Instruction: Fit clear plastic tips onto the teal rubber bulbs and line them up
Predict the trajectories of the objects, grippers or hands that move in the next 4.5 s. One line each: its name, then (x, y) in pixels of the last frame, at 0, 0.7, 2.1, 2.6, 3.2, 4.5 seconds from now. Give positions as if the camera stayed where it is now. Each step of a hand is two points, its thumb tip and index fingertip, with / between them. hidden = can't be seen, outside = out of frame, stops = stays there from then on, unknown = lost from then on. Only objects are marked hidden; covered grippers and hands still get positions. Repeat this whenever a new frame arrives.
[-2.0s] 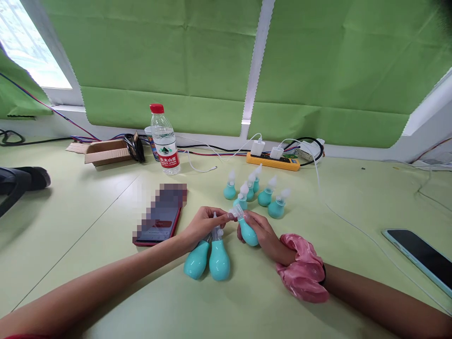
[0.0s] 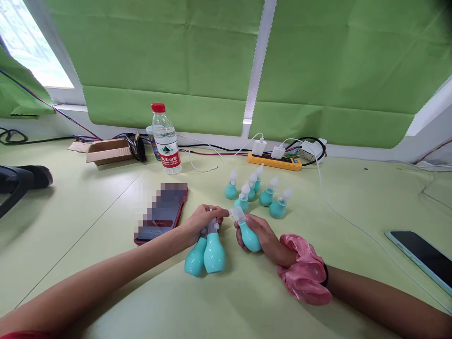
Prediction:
teal rubber bulb: (249, 236) (250, 232) (246, 239) (249, 250) (251, 232) (255, 215)
teal rubber bulb: (214, 255) (214, 256) (211, 277) (207, 263) (211, 242) (205, 263)
teal rubber bulb: (196, 259) (195, 261) (193, 268) (187, 261) (190, 253) (182, 257)
clear plastic nozzle with collar: (237, 215) (237, 213) (234, 223) (228, 218) (227, 211) (230, 210)
left hand: (230, 213)/(221, 221) (233, 209)/(224, 220) (244, 220)/(227, 238) (235, 204)/(223, 225) (224, 201)/(220, 208) (234, 216)/(231, 221)
right hand: (246, 214)/(239, 225) (236, 227)/(240, 230) (232, 245)/(232, 243) (235, 256)/(242, 254) (241, 233)/(243, 231) (251, 206)/(251, 202)

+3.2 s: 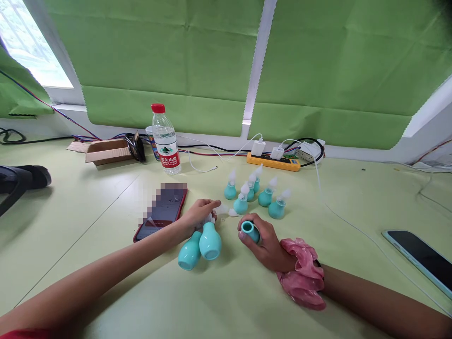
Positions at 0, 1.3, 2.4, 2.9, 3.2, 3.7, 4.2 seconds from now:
teal rubber bulb: (250, 232) (253, 215) (257, 216) (255, 210) stops
teal rubber bulb: (210, 242) (203, 263) (213, 254) (216, 253) (217, 250) (237, 245) (243, 239)
teal rubber bulb: (189, 253) (181, 257) hidden (186, 256) (188, 255) (200, 259) (191, 261)
teal bulb with clear tip: (277, 208) (277, 208) (277, 208) (293, 212) (300, 223) stops
small clear plastic tip: hidden hidden (217, 224) (220, 223) (219, 217) (215, 210) (217, 214)
left hand: (223, 202)/(219, 209) (233, 216)/(230, 222) (220, 232)/(225, 226) (231, 226)/(226, 227) (235, 216)/(220, 226) (234, 206)/(219, 217) (229, 199)/(219, 215)
right hand: (240, 233)/(241, 231) (249, 206)/(250, 202) (253, 217)/(261, 207) (252, 212)/(257, 202) (252, 220)/(260, 212) (242, 259)/(226, 241) (248, 256)/(231, 246)

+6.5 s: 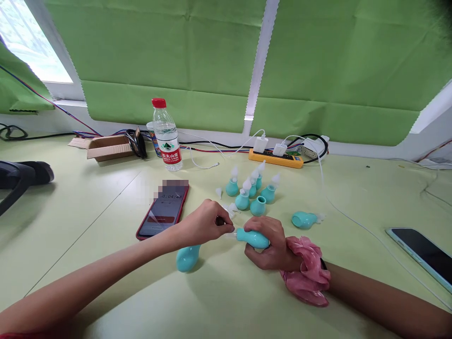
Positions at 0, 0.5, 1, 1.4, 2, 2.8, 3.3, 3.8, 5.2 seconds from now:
teal rubber bulb: (254, 239) (252, 236) (253, 236) (253, 235) (254, 241) (256, 230) (254, 235) (252, 242) (256, 237)
teal rubber bulb: (188, 258) (176, 254) (182, 251) (181, 258) (180, 256) (180, 254) (179, 250) hidden hidden
left hand: (233, 229)/(232, 234) (232, 230)/(229, 235) (233, 229)/(229, 235) (229, 226)/(232, 234) (227, 238)/(225, 246) (234, 231)/(234, 239) (231, 229)/(231, 232) (225, 232)/(223, 238) (231, 229)/(234, 233)
right hand: (253, 243)/(247, 235) (251, 239)/(245, 237) (252, 236)/(247, 236) (252, 235)/(247, 235) (251, 241)/(246, 242) (253, 233)/(250, 230) (252, 234)/(248, 235) (247, 237)/(246, 242) (252, 234)/(250, 237)

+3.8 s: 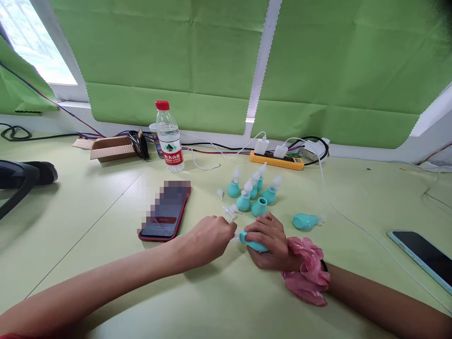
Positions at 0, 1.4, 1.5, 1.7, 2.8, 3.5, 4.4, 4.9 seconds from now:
teal rubber bulb: (254, 243) (258, 238) (258, 238) (258, 241) (259, 234) (259, 233) (257, 241) (255, 236)
left hand: (227, 233)/(226, 238) (233, 229)/(236, 234) (233, 230)/(236, 234) (227, 232)/(228, 238) (232, 228)/(234, 233) (234, 229)/(237, 230) (232, 232)/(228, 236) (230, 229)/(229, 230)
right hand: (249, 238)/(248, 243) (254, 234)/(252, 237) (254, 235)/(253, 240) (253, 236)/(253, 242) (256, 232)/(254, 233) (256, 231)/(253, 233) (251, 235)/(252, 242) (253, 234)/(251, 235)

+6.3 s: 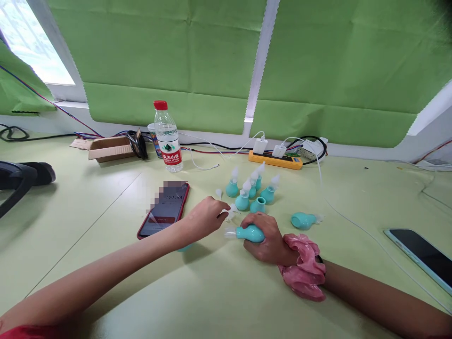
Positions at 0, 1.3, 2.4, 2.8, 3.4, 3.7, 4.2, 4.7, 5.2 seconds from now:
teal rubber bulb: (251, 234) (242, 219) (250, 237) (256, 246) (250, 242) (262, 222) (278, 200) (273, 207) (273, 207)
teal rubber bulb: (185, 248) (183, 247) (184, 262) (184, 270) (199, 259) (202, 257) (209, 255) (214, 252) (222, 248)
left hand: (225, 213)/(231, 212) (238, 209)/(220, 221) (247, 219)/(224, 234) (250, 223)/(227, 254) (227, 196)/(230, 207) (226, 200)/(230, 207) (223, 200)/(224, 202) (219, 199)/(220, 200) (213, 189)/(207, 204)
right hand: (251, 237)/(245, 232) (284, 291)/(273, 294) (238, 246)/(236, 231) (243, 253)/(245, 250) (239, 248)/(242, 242) (252, 223)/(253, 222) (269, 202)/(276, 199) (270, 205)/(270, 201) (245, 240)/(241, 221)

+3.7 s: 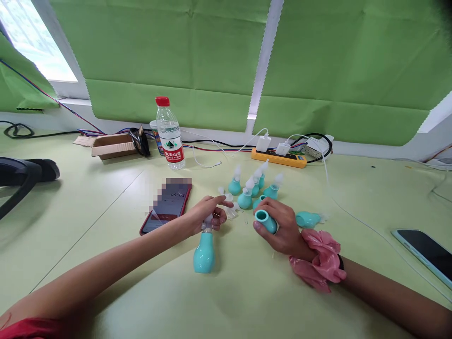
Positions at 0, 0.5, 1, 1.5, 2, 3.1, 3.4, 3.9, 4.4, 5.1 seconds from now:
teal rubber bulb: (266, 221) (282, 199) (277, 206) stops
teal rubber bulb: (204, 255) (212, 254) (216, 250) (224, 247) (238, 273) (250, 235) (257, 237) (257, 238) (256, 233) (253, 230)
small clear plastic tip: hidden hidden hidden (207, 216) hidden (236, 227) (239, 233) (239, 238) stops
left hand: (228, 198)/(233, 205) (226, 198)/(227, 200) (222, 197)/(223, 198) (215, 187)/(210, 202) (235, 200)/(219, 231) (239, 216)/(237, 220) (245, 218)/(236, 233) (245, 219)/(238, 233) (247, 214)/(244, 227) (243, 214)/(239, 221)
right hand: (255, 222)/(256, 221) (272, 201)/(279, 198) (273, 204)/(273, 200) (248, 239)/(244, 220) (237, 288)/(231, 275) (249, 232)/(243, 228) (255, 236)/(249, 234) (255, 236)/(249, 233) (252, 232)/(247, 226) (247, 231)/(245, 225)

